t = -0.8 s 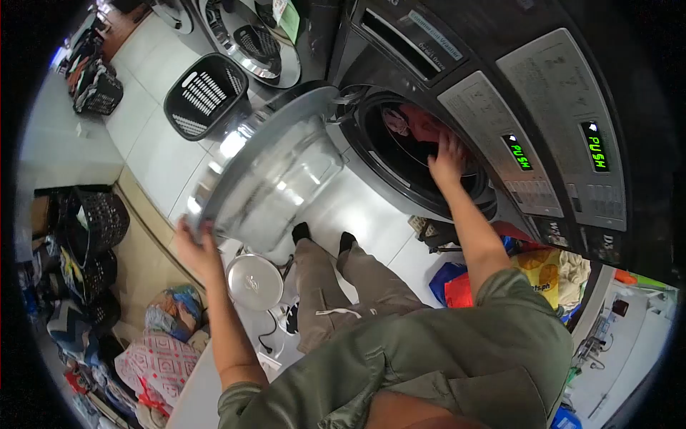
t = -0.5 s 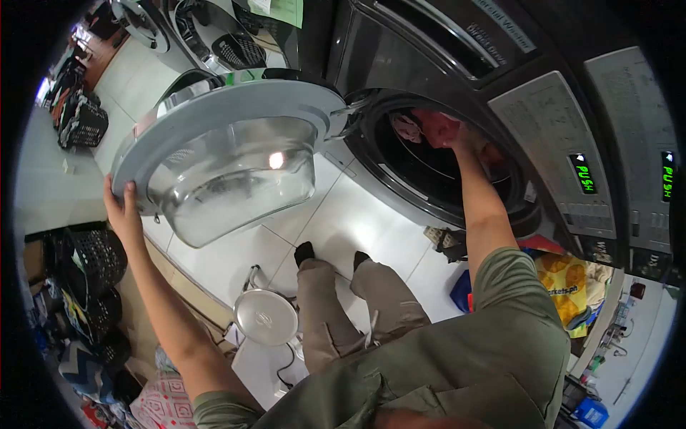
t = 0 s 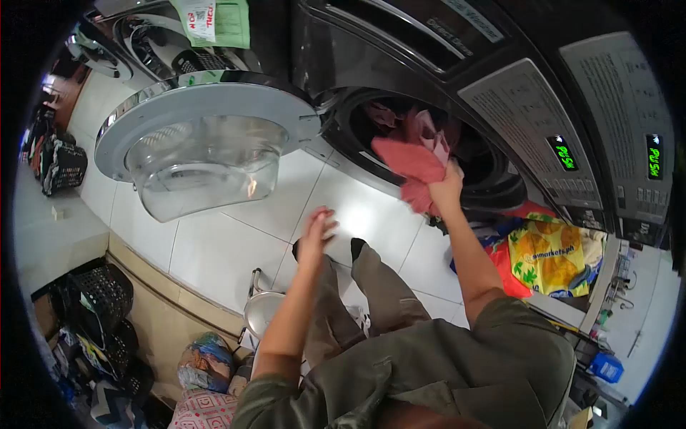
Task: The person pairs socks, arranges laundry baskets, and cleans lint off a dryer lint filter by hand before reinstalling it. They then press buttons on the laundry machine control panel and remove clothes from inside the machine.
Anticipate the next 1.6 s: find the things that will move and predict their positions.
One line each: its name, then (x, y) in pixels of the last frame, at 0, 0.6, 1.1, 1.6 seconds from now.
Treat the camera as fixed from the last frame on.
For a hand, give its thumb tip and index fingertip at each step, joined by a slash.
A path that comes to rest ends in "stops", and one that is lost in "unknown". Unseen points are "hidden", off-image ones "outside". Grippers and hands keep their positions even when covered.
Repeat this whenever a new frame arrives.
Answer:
bunch of pink clothes: (416, 159) (414, 241) (390, 213) (416, 221)
dark navy garment: hidden (422, 134) (422, 134) (402, 146)
left hand: (316, 216)/(321, 211) (412, 169)/(427, 172) (427, 247)/(412, 230) (389, 157)/(375, 140)
right hand: (431, 172)/(439, 155) (415, 303)/(413, 277) (415, 204)/(403, 201) (427, 211)/(422, 205)

